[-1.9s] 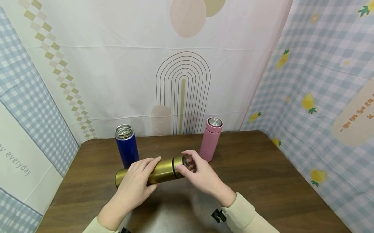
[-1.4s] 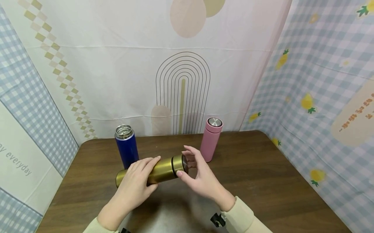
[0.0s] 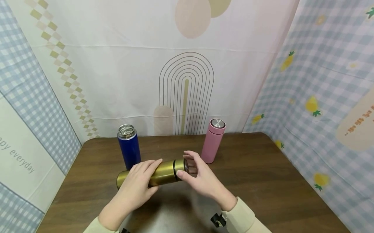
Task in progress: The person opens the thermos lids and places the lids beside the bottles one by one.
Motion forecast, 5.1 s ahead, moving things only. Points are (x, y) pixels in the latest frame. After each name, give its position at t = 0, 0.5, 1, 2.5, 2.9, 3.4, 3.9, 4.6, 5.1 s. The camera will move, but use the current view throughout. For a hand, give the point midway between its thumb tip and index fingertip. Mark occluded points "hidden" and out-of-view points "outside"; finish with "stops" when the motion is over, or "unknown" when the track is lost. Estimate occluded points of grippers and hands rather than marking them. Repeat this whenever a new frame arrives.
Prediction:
gold thermos bottle: (147, 176) (148, 177) (148, 177) (147, 178) (147, 179) (135, 173) (142, 167) (165, 145) (162, 147)
gold thermos lid: (181, 169) (182, 170) (183, 170) (183, 175) (183, 174) (189, 168) (191, 169) (186, 171) (181, 173)
left hand: (162, 173) (163, 173) (163, 173) (162, 175) (160, 176) (147, 169) (149, 163) (167, 141) (165, 140)
right hand: (182, 162) (181, 165) (183, 164) (181, 170) (180, 171) (187, 168) (189, 167) (183, 169) (180, 171)

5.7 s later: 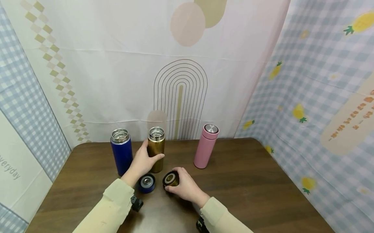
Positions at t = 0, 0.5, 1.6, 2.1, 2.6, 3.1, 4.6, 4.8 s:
pink thermos bottle: (205, 151) (205, 151) (205, 151) (205, 151) (205, 151) (205, 151) (193, 164) (189, 164)
pink thermos lid: (210, 131) (210, 131) (210, 131) (210, 131) (210, 131) (210, 131) (200, 144) (199, 144)
left hand: (159, 146) (159, 148) (155, 150) (159, 162) (182, 157) (199, 148) (198, 158) (196, 160)
right hand: (171, 178) (171, 181) (177, 177) (190, 171) (208, 149) (215, 136) (201, 144) (199, 146)

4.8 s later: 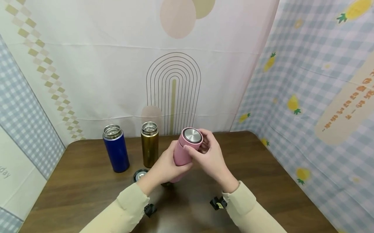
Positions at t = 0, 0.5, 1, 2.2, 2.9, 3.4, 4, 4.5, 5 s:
pink thermos bottle: (183, 159) (162, 168) (142, 168) (151, 181) (142, 182) (141, 181) (146, 182) (151, 182) (152, 183)
pink thermos lid: (191, 138) (182, 150) (176, 155) (173, 168) stops
left hand: (190, 154) (172, 166) (157, 162) (160, 179) (156, 178) (157, 175) (160, 176) (163, 179) (163, 178)
right hand: (191, 140) (180, 148) (173, 153) (167, 169) (168, 164) (169, 164) (169, 165) stops

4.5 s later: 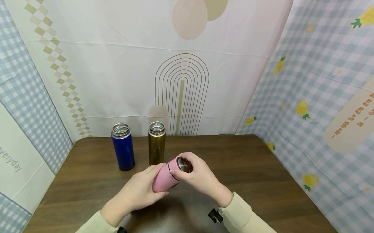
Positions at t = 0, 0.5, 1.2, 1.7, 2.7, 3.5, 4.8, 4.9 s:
pink thermos bottle: (158, 182) (158, 183) (156, 182) (145, 177) stops
left hand: (169, 179) (169, 178) (167, 178) (163, 173) stops

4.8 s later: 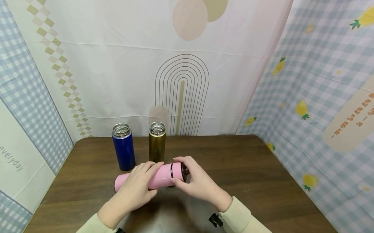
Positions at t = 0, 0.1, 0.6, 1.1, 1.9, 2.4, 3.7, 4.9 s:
pink thermos bottle: (145, 179) (145, 179) (145, 179) (144, 178) (144, 181) (145, 182) (144, 179) (153, 172)
pink thermos lid: (179, 172) (178, 172) (179, 174) (178, 176) (178, 177) (178, 178) (180, 178) (197, 163)
left hand: (162, 175) (162, 175) (163, 176) (160, 175) (161, 179) (161, 178) (160, 178) (165, 167)
right hand: (174, 169) (175, 169) (175, 169) (174, 174) (174, 178) (176, 181) (176, 178) (194, 162)

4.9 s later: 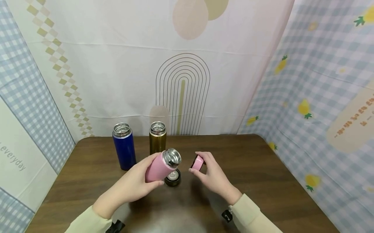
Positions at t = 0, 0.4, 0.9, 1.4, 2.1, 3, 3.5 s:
pink thermos bottle: (153, 172) (174, 156) (182, 150) (182, 146) (185, 146) stops
pink thermos lid: (198, 163) (202, 165) (202, 170) (199, 173) stops
left hand: (165, 167) (179, 149) (186, 142) stops
right hand: (194, 162) (199, 163) (201, 168) (200, 172) stops

